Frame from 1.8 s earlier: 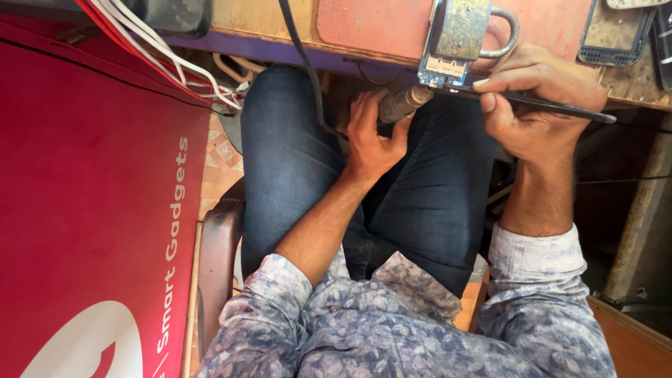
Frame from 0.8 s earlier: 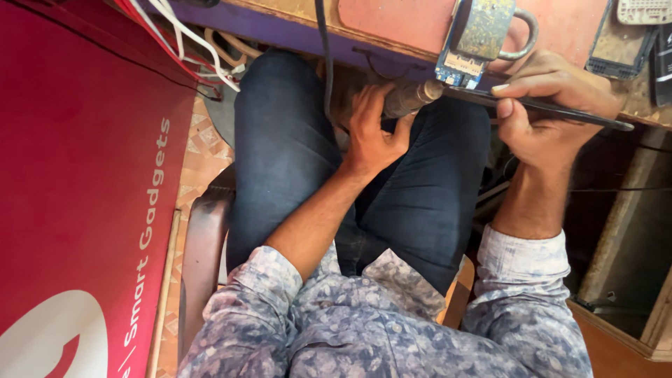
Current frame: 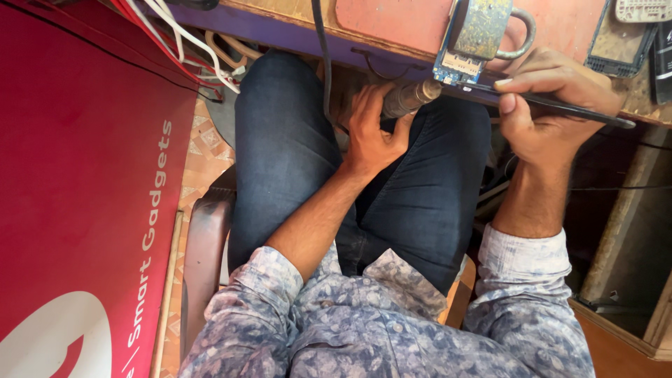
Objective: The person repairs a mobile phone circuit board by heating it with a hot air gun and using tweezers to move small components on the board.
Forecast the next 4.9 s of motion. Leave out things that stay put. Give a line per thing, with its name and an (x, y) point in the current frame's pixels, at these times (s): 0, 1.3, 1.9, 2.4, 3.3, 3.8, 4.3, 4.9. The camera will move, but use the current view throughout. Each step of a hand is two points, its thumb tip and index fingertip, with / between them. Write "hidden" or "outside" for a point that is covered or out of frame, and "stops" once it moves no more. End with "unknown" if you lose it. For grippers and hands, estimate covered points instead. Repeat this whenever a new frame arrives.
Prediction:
hot air gun: (407, 99) (403, 105) (398, 106) stops
black tweezers: (546, 104) (545, 114) (542, 122) (535, 127) (536, 133) (540, 134) (537, 130) (534, 131)
right hand: (503, 84)/(506, 81) (504, 89)/(503, 89) (495, 108)/(497, 99) (491, 114)/(496, 106) (497, 115)/(506, 109) (500, 111)/(513, 104) (499, 114)/(508, 108) (497, 116)/(512, 111)

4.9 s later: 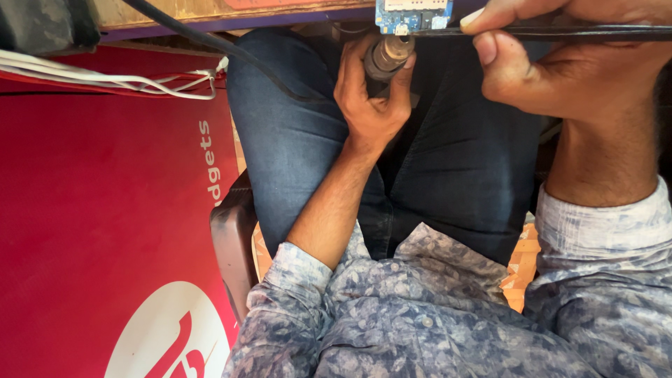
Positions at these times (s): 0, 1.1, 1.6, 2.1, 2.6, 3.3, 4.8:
hot air gun: (386, 58) (386, 57) (387, 56) (386, 52) (393, 48) stops
black tweezers: (553, 34) (552, 31) (555, 31) (555, 27) (555, 11) (557, 7) (566, 18)
right hand: (494, 29)/(510, 16) (496, 35)/(500, 21) (497, 35)/(498, 18) (499, 34)/(496, 15) (516, 23)/outside (522, 9)/outside (530, 18)/(527, 3)

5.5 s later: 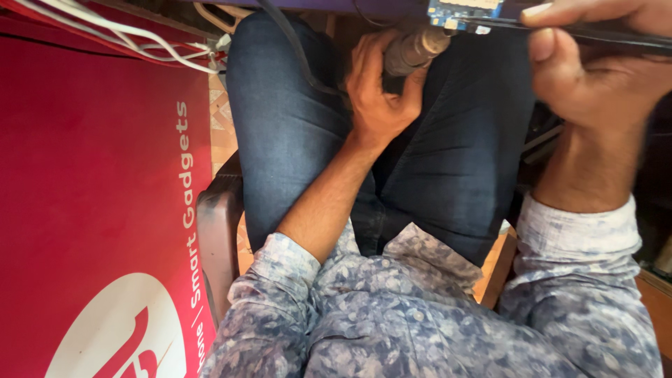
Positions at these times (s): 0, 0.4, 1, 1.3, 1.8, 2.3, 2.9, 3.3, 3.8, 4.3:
hot air gun: (412, 51) (400, 63) (415, 34) (420, 44) (420, 47) (422, 49) stops
black tweezers: (578, 35) (580, 38) outside (602, 5) (608, 6) (604, 12) (599, 16) (604, 18) (612, 20) (611, 24)
left hand: (428, 59)/(401, 31) (431, 60)/(406, 48) (431, 33)/(409, 13) (435, 48)/(415, 25) (435, 50)/(415, 26) (439, 50)/(418, 29) stops
right hand: (538, 28)/(542, 13) (507, 39)/(516, 22) outside outside outside (541, 2)/outside (540, 3)/outside (539, 7)/(546, 0) (545, 3)/outside (545, 5)/(551, 5)

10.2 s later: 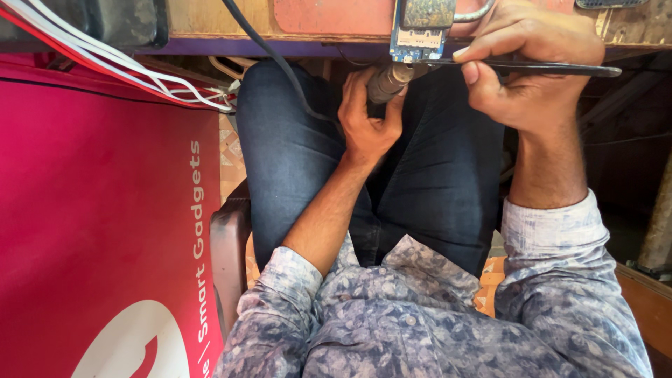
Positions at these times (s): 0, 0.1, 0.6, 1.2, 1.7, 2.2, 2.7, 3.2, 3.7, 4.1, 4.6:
black tweezers: (520, 66) (520, 67) (517, 67) (517, 67) (519, 64) (531, 62) (529, 63) (527, 62) (528, 63) (530, 62) (533, 56)
right hand: (465, 58)/(468, 53) (463, 56)/(467, 51) (464, 58)/(466, 50) (463, 52)/(466, 52) (465, 53)/(465, 49) (478, 54)/(492, 40) (473, 60)/(489, 43) (473, 58)/(488, 43) (471, 57)/(487, 43) (473, 54)/(488, 40) (478, 52)/(490, 33)

